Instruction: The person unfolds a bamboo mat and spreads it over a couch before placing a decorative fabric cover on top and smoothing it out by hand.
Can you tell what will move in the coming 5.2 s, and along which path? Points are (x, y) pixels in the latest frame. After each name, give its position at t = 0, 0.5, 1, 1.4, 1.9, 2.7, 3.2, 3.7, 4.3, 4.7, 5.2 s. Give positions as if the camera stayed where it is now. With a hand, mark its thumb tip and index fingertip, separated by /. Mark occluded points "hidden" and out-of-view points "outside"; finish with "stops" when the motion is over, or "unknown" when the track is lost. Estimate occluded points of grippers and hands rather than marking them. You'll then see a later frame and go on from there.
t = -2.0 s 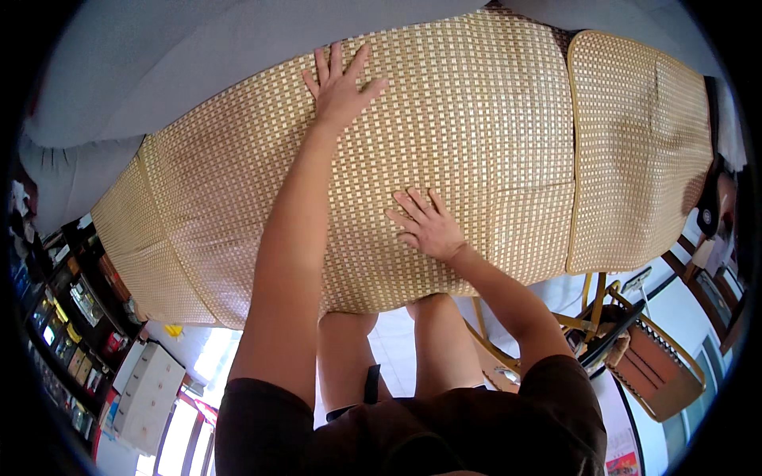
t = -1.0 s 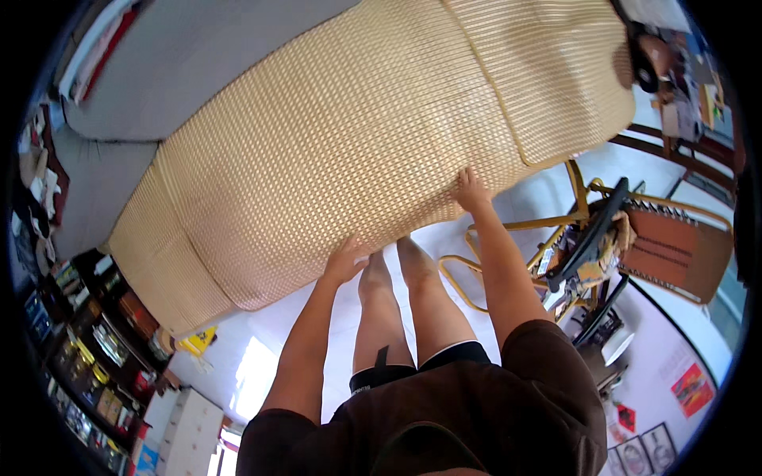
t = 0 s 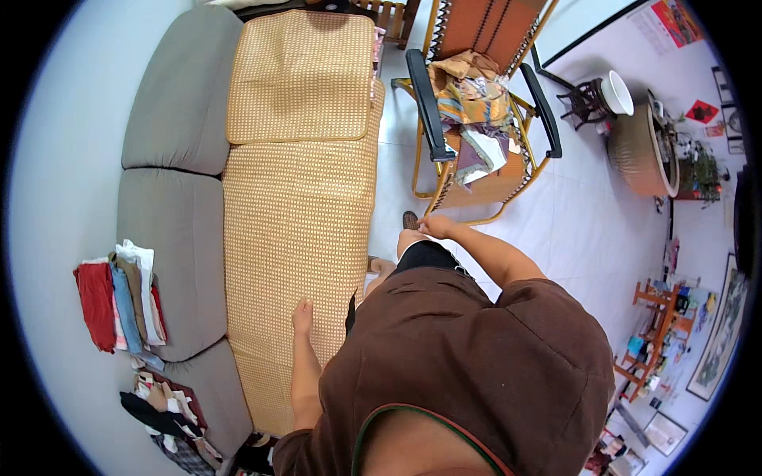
purple phoenix-patterned fabric cover: (476, 121) (476, 121) (473, 117) (476, 120) (547, 109) (375, 125) (285, 258) (232, 303) (260, 322) (253, 320) (259, 324)
small white and blue box: (420, 224) (443, 147) stops
left hand: (310, 299)/(307, 296) (327, 292)/(319, 288) (369, 260)/(359, 257) (371, 260)/(360, 256) (355, 249)/(346, 244) (340, 129)/(341, 115) (200, 255)/(226, 227) (170, 356)/(179, 352) (264, 306)/(256, 303) (261, 318)/(256, 312) (205, 378)/(199, 365)
right hand: (418, 227)/(417, 219) (442, 153)/(443, 148) (440, 111)/(444, 107) (480, 113)/(486, 114) (608, 76)/(607, 69) outside (232, 208)/(235, 219) (212, 206)/(209, 207) (121, 325)/(131, 331) (39, 224)/(44, 251) (338, 189)/(333, 186)

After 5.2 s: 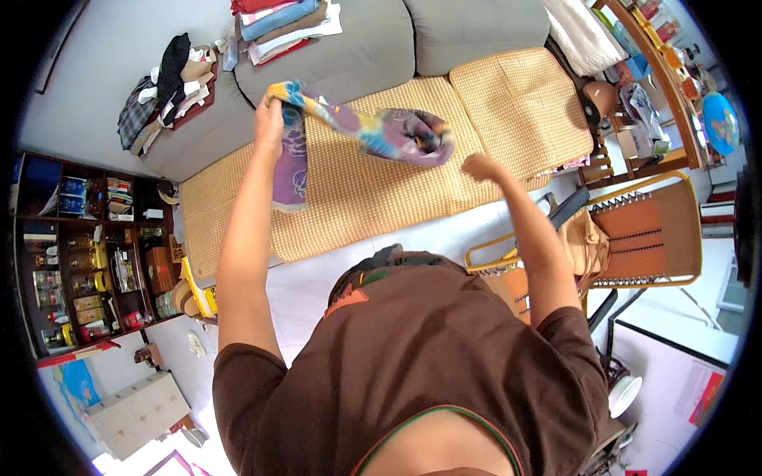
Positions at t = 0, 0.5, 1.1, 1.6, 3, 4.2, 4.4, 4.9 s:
purple phoenix-patterned fabric cover: (357, 125) (322, 140) (301, 186) (299, 196) (275, 180) (285, 251) (281, 258) (288, 257)
left hand: (278, 90)/(285, 85) (216, 131)/(237, 120) (202, 160)/(209, 148) (252, 143)/(253, 145) (166, 199)/(160, 197) (204, 286)/(202, 283) (210, 297)/(210, 293) (220, 293)/(221, 289)
right hand: (465, 170)/(465, 166) (370, 137)/(371, 114) (306, 125)/(301, 123) (258, 142)/(260, 132) (493, 47)/(487, 39) (552, 211)/(555, 207) (541, 207)/(545, 203) (535, 194)/(541, 190)

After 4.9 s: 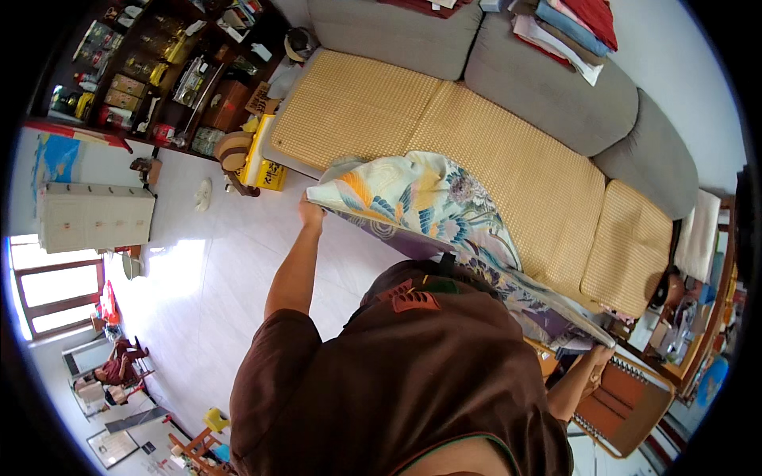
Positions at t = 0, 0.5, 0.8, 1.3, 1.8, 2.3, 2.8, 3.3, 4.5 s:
purple phoenix-patterned fabric cover: (429, 220) (431, 215) (433, 214) (438, 213) (432, 216) (433, 217) (397, 212) (459, 212) (534, 159)
left hand: (314, 188)/(317, 184) (322, 189)/(327, 186) (323, 187)/(326, 185) (325, 184)/(330, 182) (324, 185)/(326, 181) (324, 187)/(326, 186) (160, 138)/(166, 131) (210, 95)/(211, 87) (373, 38)/(375, 41)
right hand: (610, 330)/(612, 330) (609, 326)/(611, 327) (610, 326)/(610, 326) (605, 334)/(606, 337) (605, 333)/(604, 334) (605, 333)/(604, 332) (583, 259)/(589, 247) (624, 295)/(627, 288) (652, 199)/(651, 193)

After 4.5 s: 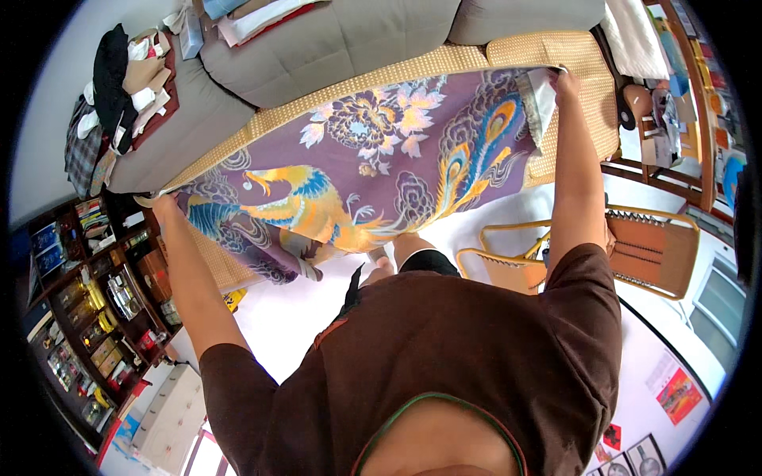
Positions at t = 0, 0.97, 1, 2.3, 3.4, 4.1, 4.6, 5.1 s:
purple phoenix-patterned fabric cover: (375, 173) (352, 177) (358, 177) (342, 188) (265, 222) (282, 212) (281, 206) (287, 205)
left hand: (166, 191)/(169, 188) (254, 179)/(247, 175) (262, 186)/(256, 183) (272, 257)/(261, 250) (194, 220)/(196, 217) (193, 232)/(194, 229) (198, 232)/(197, 229) (201, 207)/(201, 208)
right hand: (560, 66)/(556, 56) (405, 238)/(409, 232) (405, 242)/(409, 237) (308, 286)/(308, 282) (214, 293)/(215, 282) (224, 293)/(226, 283) (225, 295)/(228, 285) (235, 297)/(236, 289)

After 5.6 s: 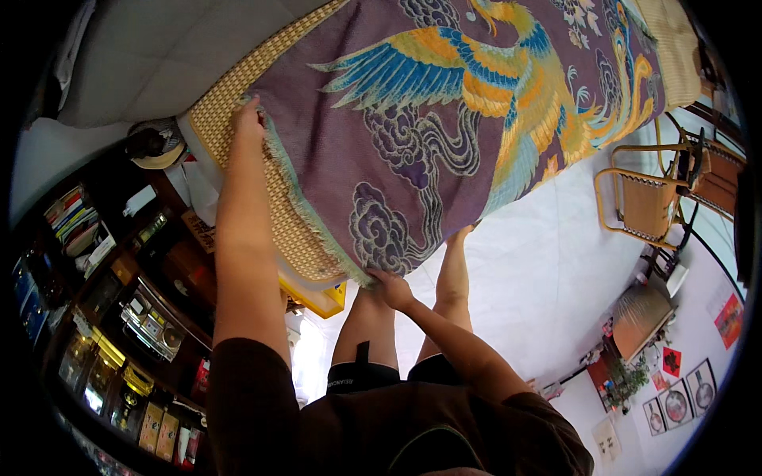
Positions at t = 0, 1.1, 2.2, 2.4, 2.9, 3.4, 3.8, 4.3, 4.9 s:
purple phoenix-patterned fabric cover: (488, 107) (485, 106) (488, 107) (467, 66) stops
left hand: (256, 94)/(254, 100) (332, 157)/(315, 122) (354, 265)/(350, 247) (355, 253)/(348, 237) (462, 256)/(452, 232) (508, 239)/(496, 216) (566, 171)/(556, 155) (629, 146)/(620, 131) (639, 138)/(630, 128)
right hand: (373, 281)/(369, 265) (368, 285)/(365, 272) (448, 276)/(446, 267) (476, 289)/(474, 281) (533, 298)/(531, 290) (598, 263)/(596, 255) (611, 256)/(608, 248) (640, 229)/(636, 224) (669, 157)/(665, 152)

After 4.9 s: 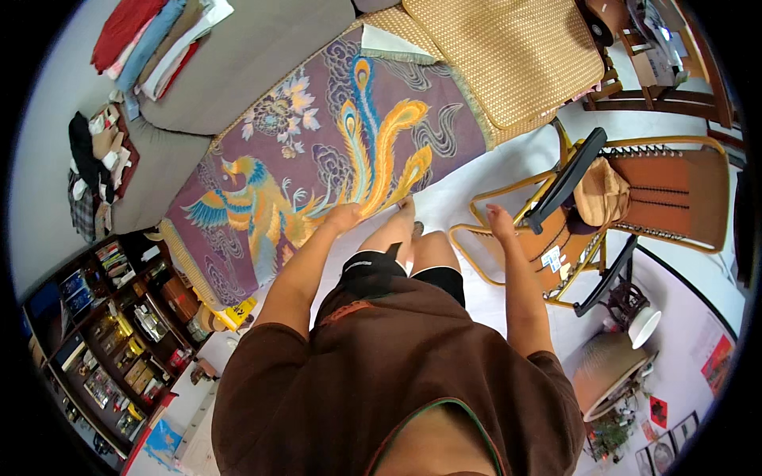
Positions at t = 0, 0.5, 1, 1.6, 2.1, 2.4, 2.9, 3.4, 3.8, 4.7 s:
purple phoenix-patterned fabric cover: (310, 173) (310, 173) (335, 136) (345, 131) (346, 131) (344, 120) (353, 113) (351, 115) (347, 144) (327, 138)
left hand: (360, 213)/(359, 204) (390, 125)/(389, 125) (398, 58)/(397, 65) (388, 48)/(374, 55) (399, 42)/(389, 45) (391, 14)/(384, 13) (408, 13)/(404, 16) (427, 20)/(410, 12) (392, 118)/(374, 107) (340, 129)/(324, 116)
right hand: (489, 207)/(488, 202) (486, 165)/(489, 158) (476, 163)/(486, 159) (490, 170)/(497, 170) (492, 169)/(498, 170) (492, 160)/(499, 163) (501, 148)/(503, 149) (505, 150)/(507, 157) (509, 148)/(511, 151) (417, 112)/(418, 94)

